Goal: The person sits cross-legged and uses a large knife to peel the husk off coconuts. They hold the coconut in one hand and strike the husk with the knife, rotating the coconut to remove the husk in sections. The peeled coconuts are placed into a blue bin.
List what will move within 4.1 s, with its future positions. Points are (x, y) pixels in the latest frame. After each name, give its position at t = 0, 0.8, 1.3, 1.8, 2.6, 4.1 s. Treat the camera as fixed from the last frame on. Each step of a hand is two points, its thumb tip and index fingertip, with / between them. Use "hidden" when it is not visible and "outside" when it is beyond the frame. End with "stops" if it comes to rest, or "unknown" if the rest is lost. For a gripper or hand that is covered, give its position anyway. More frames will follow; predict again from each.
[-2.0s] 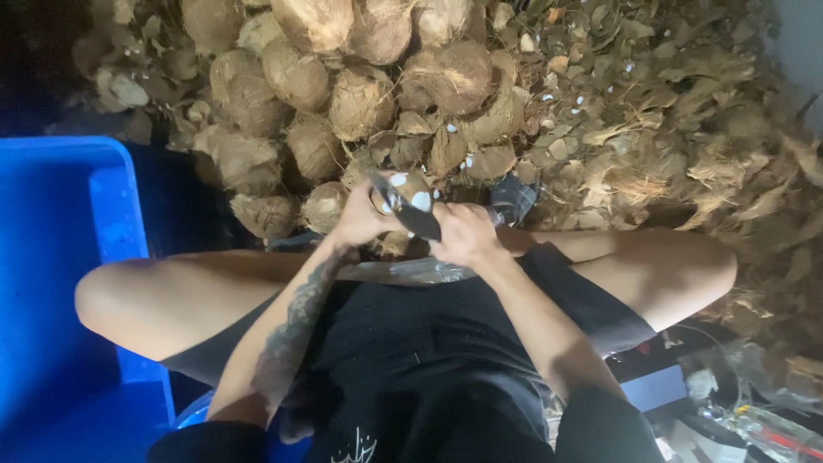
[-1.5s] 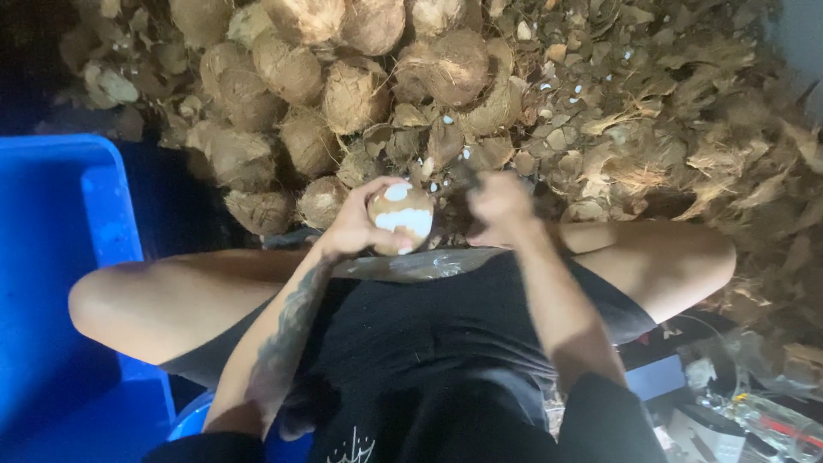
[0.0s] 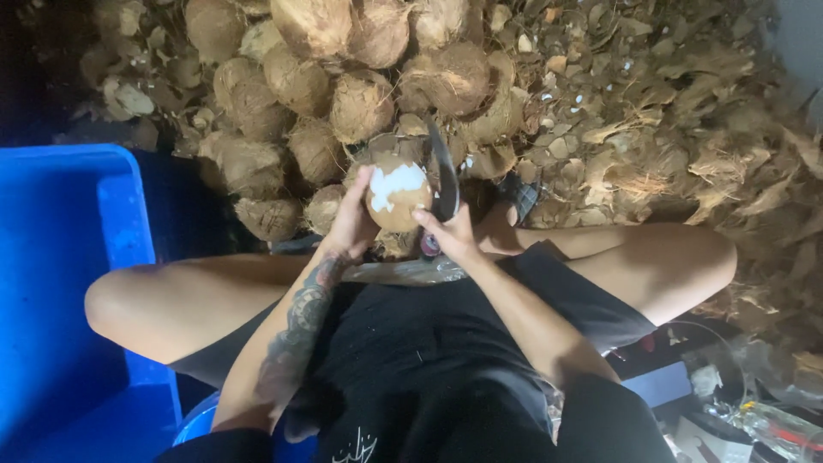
large curved knife: (446, 183) (438, 187) (417, 222) (490, 173) (423, 209) (452, 189)
shelled coconut with white patches: (399, 195) (404, 212) (407, 209) (391, 207) (403, 207) (383, 201)
left hand: (370, 164)/(396, 169) (392, 190)/(404, 196) (404, 214)/(398, 173) (382, 214)/(386, 165) (415, 224)/(405, 173) (388, 204)/(379, 169)
right hand: (404, 210)/(412, 203) (431, 208)/(426, 186) (436, 244)/(442, 219) (483, 202)/(486, 197) (448, 230)/(446, 210) (460, 213)/(464, 204)

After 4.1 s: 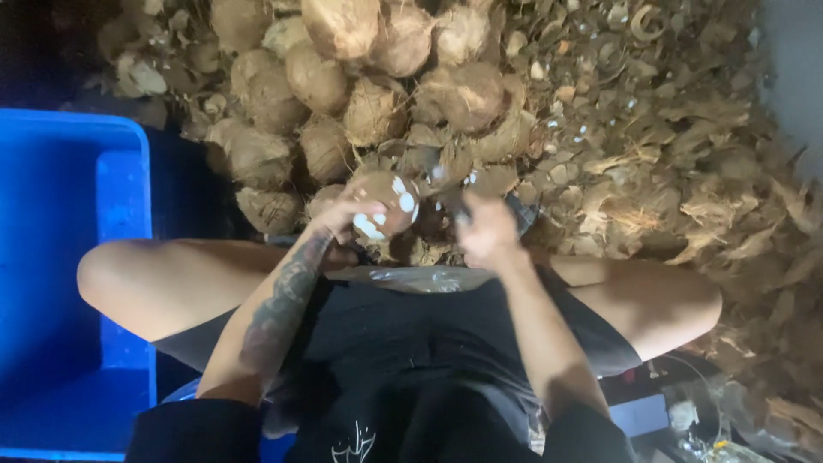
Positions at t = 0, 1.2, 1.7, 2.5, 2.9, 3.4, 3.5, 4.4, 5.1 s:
large curved knife: (451, 199) (397, 217) (430, 222) (517, 188) (403, 211) (465, 196) (438, 201) (449, 180) (433, 236)
shelled coconut with white patches: (383, 205) (392, 214) (405, 212) (373, 205) (399, 210) (390, 226) (395, 226) (365, 172) (342, 174)
left hand: (388, 207)/(382, 173) (399, 223)/(393, 185) (408, 233)/(409, 186) (358, 231)/(387, 166) (408, 234)/(400, 188) (360, 247)/(409, 206) (381, 243)/(404, 206) (357, 178)/(352, 149) (356, 157)/(331, 163)
right hand: (457, 223)/(462, 215) (423, 246)/(429, 223) (453, 243)/(451, 219) (509, 194)/(509, 198) (424, 240)/(429, 223) (461, 222)/(463, 216) (450, 235)/(453, 224) (453, 225)/(461, 206) (419, 201)/(427, 201)

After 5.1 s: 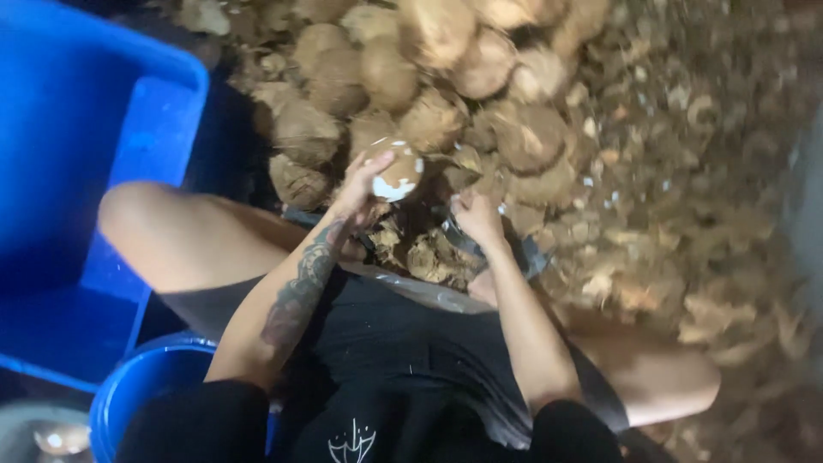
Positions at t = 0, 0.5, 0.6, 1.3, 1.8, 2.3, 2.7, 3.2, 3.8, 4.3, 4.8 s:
large curved knife: (460, 237) (486, 318) (486, 318) (486, 318) (486, 318) (486, 318) (486, 318) (486, 318) (469, 186) (501, 189) (447, 204)
shelled coconut with white patches: (392, 170) (278, 47) (260, 48) (263, 176) (111, 214) stops
brown fibrous coconut: (306, 134) (306, 134) (306, 134) (306, 134) (306, 134) (306, 134) (306, 134) (298, 117) (328, 116) (408, 166) (391, 157)
left hand: (399, 147)/(369, 147) (330, 60)/(316, 0) (300, 55)/(293, 2) (295, 178)/(272, 160) (302, 174)/(318, 153) (219, 192)/(227, 174) (147, 46)/(149, 27) (335, 143)/(297, 86) (312, 104)/(301, 65) (369, 129)/(398, 130) (390, 144)/(370, 124)
right hand: (452, 198)/(459, 199) (372, 47)/(379, 7) (355, 67)/(355, 45) (502, 66)/(490, 67) (483, 66)/(485, 72) (434, 102)/(429, 102) (491, 169)/(495, 161) (510, 227)/(514, 225) (482, 228)/(493, 199) (475, 244)/(476, 247) (443, 244)/(446, 244)

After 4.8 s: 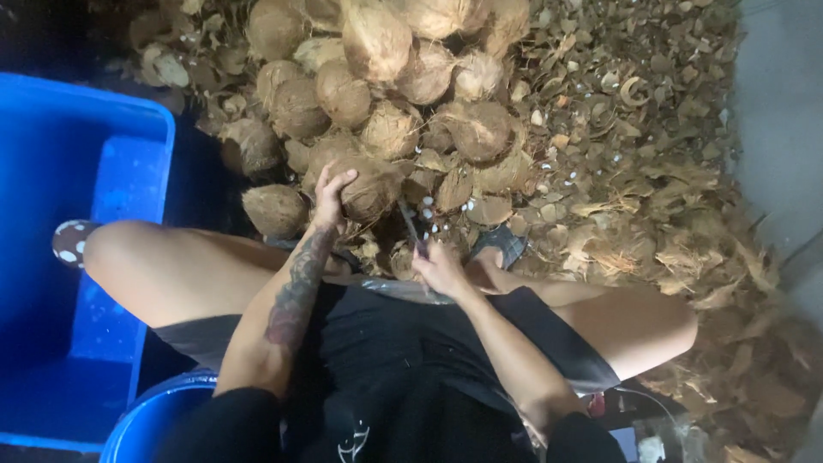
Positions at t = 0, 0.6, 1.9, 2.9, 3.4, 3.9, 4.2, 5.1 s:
large curved knife: (413, 229) (405, 236) (435, 220) (444, 249) stops
brown fibrous coconut: (361, 188) (363, 198) (366, 171) (402, 216) (402, 212) (377, 201) (385, 190) (386, 228)
strip of coconut husk: hidden hidden hidden hidden (445, 172) (546, 150) hidden hidden
left hand: (360, 177)/(342, 160) (365, 175)/(346, 160) (318, 156)/(342, 157) (383, 176)/(395, 188) (382, 182)/(393, 178) (359, 183)/(381, 190) (370, 174)/(369, 184) (381, 219)/(408, 201)
right hand: (410, 269)/(413, 268) (409, 274)/(417, 296) (431, 265)/(435, 264) (424, 195)/(421, 191) (483, 156)/(457, 187) (641, 150)/(609, 150) (368, 181)/(380, 171) (540, 117)/(535, 107)

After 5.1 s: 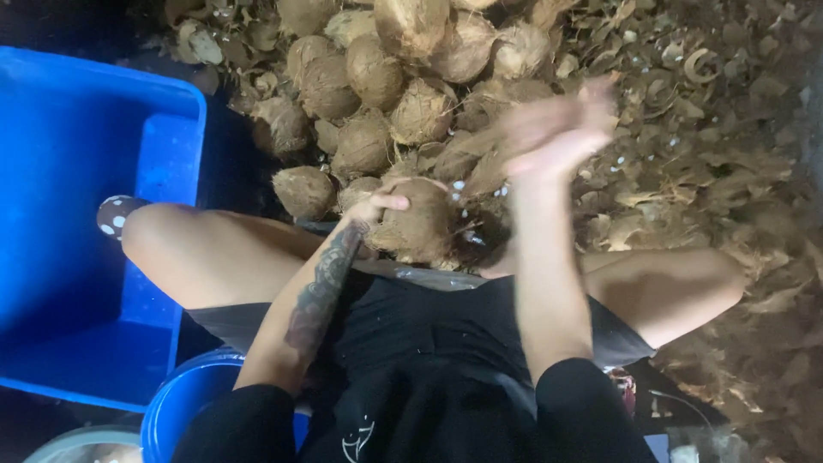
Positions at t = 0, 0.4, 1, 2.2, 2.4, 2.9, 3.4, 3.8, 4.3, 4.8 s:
large curved knife: (473, 238) (473, 238) (473, 238) (456, 213) (462, 214) (443, 196) (423, 219) (480, 253) (497, 302) (498, 232)
brown fibrous coconut: (411, 219) (422, 194) (412, 213) (359, 155) (363, 170) (370, 177) (374, 179) (386, 189) (385, 186) (393, 177)
left hand: (409, 205)/(439, 186) (407, 155)/(416, 171) (387, 163)/(411, 174) (322, 125)/(365, 126) (325, 136)/(360, 137) (338, 140)/(361, 149) (352, 149)/(378, 153) (364, 155)/(387, 160) (361, 148)/(385, 154) (370, 143)/(390, 149)
right hand: (591, 100)/(586, 88) (420, 202)/(425, 175) (632, 135)/(639, 158) (451, 243)/(459, 233) (459, 246)/(462, 240) (458, 259)/(470, 231) (429, 276)/(428, 271) (430, 277)/(432, 279) (431, 281)/(432, 281) (435, 273)/(445, 264)

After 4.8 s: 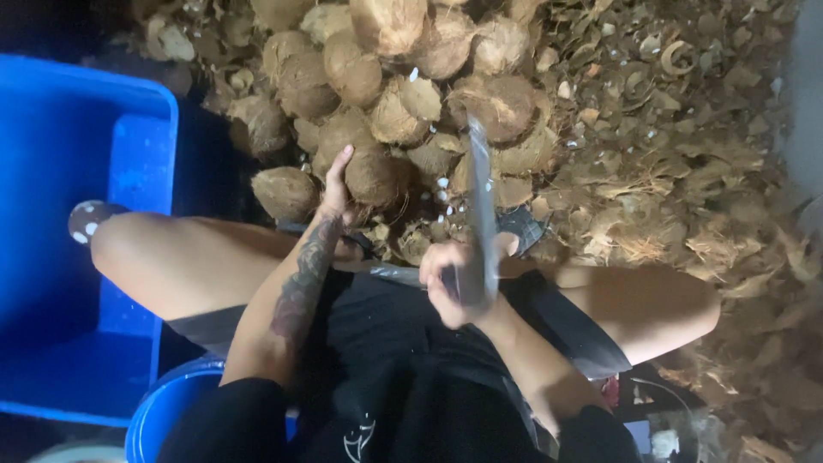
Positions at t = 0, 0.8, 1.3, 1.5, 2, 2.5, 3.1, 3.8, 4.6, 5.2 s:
large curved knife: (480, 231) (420, 228) (529, 282) (430, 241) (406, 211) (527, 292) (530, 284) (413, 220) (423, 229) (422, 236)
left hand: (349, 143)/(370, 147) (361, 152)/(363, 149) (349, 156)/(370, 159) (324, 144)/(356, 142) (335, 148)/(363, 149) (328, 151)/(355, 150) (333, 151)/(355, 153) (346, 154)/(361, 159) (357, 165)/(367, 162) (339, 156)/(360, 157)
right hand: (421, 274)/(429, 264) (419, 264)/(420, 267) (424, 276)/(425, 278) (425, 262)/(428, 270) (418, 263)/(426, 271) (428, 274)/(430, 276) (427, 276)/(432, 264) (417, 264)/(424, 268) (418, 278)/(420, 286) (417, 271)/(419, 280)

